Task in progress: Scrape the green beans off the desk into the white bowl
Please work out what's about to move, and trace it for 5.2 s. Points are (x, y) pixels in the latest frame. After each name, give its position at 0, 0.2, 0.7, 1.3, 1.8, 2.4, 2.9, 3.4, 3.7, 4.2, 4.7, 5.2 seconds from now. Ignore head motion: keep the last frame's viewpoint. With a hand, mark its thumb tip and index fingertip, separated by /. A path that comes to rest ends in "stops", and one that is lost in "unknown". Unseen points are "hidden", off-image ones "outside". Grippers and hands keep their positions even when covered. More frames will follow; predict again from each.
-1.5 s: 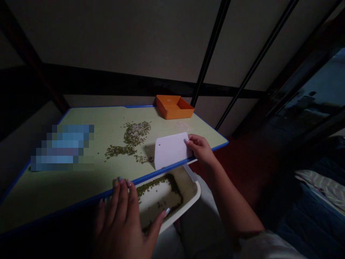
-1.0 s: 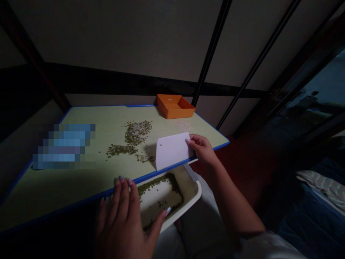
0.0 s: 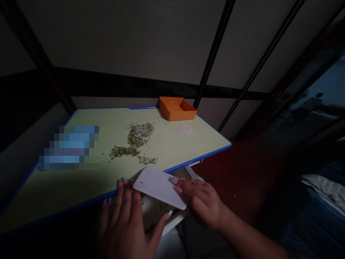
white plastic scraper: (160, 186) (163, 183) (175, 172) (178, 170) (181, 166) (175, 168) (174, 171) (167, 165) (172, 161) (185, 138) (175, 138) (162, 148)
left hand: (161, 212)/(140, 190) (162, 211)/(137, 184) stops
right hand: (185, 200)/(172, 194) (186, 196)/(174, 189) (196, 185)/(185, 177) (198, 183)/(188, 174) (201, 180)/(189, 170) (196, 182)/(185, 174) (196, 185)/(185, 175) (188, 179)/(178, 172) (192, 175)/(182, 169) (196, 149)/(189, 144) (187, 146)/(177, 141) (179, 153)/(170, 152)

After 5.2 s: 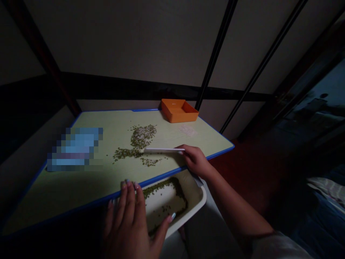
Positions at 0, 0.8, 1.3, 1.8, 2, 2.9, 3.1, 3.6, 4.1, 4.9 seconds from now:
white plastic scraper: (164, 150) (175, 147) (191, 154) (189, 155) (189, 154) (191, 152) (191, 154) (187, 169) (178, 172) (181, 164)
right hand: (182, 155)/(173, 154) (192, 153)/(187, 157) (206, 153)/(203, 152) (205, 155)/(200, 153) (205, 155)/(200, 153) (207, 153)/(203, 153) (209, 159)/(205, 159) (204, 177)/(193, 174) (197, 182)/(187, 174) (201, 174)/(190, 167)

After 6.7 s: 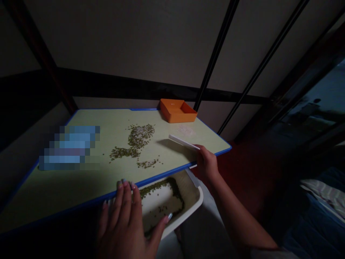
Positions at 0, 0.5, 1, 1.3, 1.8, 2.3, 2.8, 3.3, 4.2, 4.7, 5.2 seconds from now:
white plastic scraper: (184, 142) (175, 158) (185, 155) (186, 156) (184, 161) (184, 165) (179, 156) (183, 151) (181, 154) (180, 156) (181, 157)
right hand: (197, 153)/(189, 147) (189, 160)/(179, 160) (201, 157)/(196, 157) (203, 157)/(199, 156) (202, 160)/(196, 160) (202, 163)/(196, 163) (195, 151)/(191, 151) (199, 149)/(197, 152) (194, 150)/(191, 149) (195, 152)/(192, 151) (196, 152)/(192, 152)

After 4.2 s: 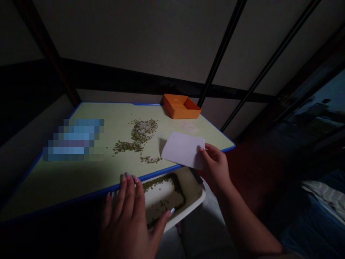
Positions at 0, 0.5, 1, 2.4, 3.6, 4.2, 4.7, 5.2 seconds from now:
white plastic scraper: (184, 150) (183, 152) (184, 153) (183, 156) (174, 180) (175, 173) (175, 171) (173, 168)
right hand: (198, 147)/(194, 146) (199, 148)/(195, 147) (200, 148)/(196, 148) (198, 153)/(195, 153) (197, 195)/(187, 185) (195, 187)/(186, 178) (196, 186)/(186, 175) (195, 183)/(184, 173)

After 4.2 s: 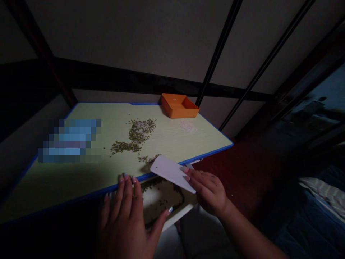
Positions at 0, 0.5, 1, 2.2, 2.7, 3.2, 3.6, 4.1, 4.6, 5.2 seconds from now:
white plastic scraper: (172, 173) (172, 171) (171, 168) (181, 141) (176, 157) (186, 157) (188, 154) (184, 153) (181, 152) (184, 154)
right hand: (193, 187)/(184, 178) (194, 185)/(183, 175) (193, 182)/(182, 173) (195, 150)/(186, 145) (191, 159)/(180, 158) (199, 160)/(189, 160) (204, 152)/(201, 152) (198, 151)/(195, 151) (195, 149)/(193, 150) (198, 151)/(195, 153)

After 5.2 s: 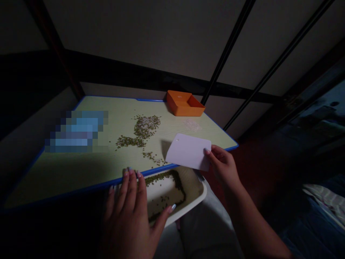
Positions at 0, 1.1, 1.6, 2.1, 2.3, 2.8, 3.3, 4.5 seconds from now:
white plastic scraper: (189, 152) (185, 153) (181, 152) (175, 152) (173, 152) (175, 155) (169, 155) (188, 174)
small cluster of green beans: (154, 158) (152, 157) (150, 156) (148, 156) (147, 156) (147, 156) (144, 155) (152, 155)
right hand: (204, 149)/(200, 151) (200, 151)/(196, 151) (196, 149)/(192, 150) (191, 149)/(187, 150) (189, 149)/(185, 150) (191, 151)/(186, 151) (186, 150)/(182, 152) (207, 181)/(199, 175)

